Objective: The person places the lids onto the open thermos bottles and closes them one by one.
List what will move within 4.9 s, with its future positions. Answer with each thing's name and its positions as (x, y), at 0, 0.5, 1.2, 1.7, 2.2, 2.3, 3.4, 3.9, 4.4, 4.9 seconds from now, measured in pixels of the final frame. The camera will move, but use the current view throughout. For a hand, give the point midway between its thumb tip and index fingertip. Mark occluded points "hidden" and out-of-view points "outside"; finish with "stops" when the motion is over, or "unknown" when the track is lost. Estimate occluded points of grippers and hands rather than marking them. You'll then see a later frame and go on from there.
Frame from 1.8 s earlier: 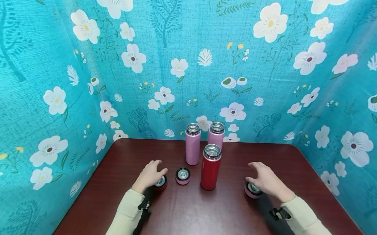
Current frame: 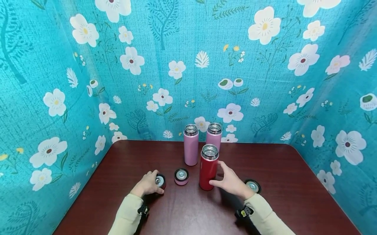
red thermos lid: (160, 181) (159, 181) (160, 167) (163, 163) (169, 160) (170, 160) (175, 157) (179, 156) (185, 155) (185, 155)
left hand: (164, 183) (163, 183) (165, 167) (169, 161) (173, 161) (174, 160) (180, 156) (184, 154) (187, 155) (190, 154)

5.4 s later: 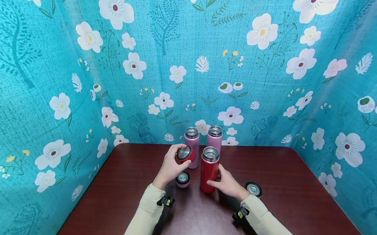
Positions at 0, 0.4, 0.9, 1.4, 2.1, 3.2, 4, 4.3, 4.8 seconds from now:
red thermos lid: (186, 154) (190, 152) (199, 148) (206, 149) (209, 150) stops
left hand: (192, 153) (197, 150) (205, 147) (212, 149) (215, 150) (216, 149) (216, 152) (214, 151) (211, 150)

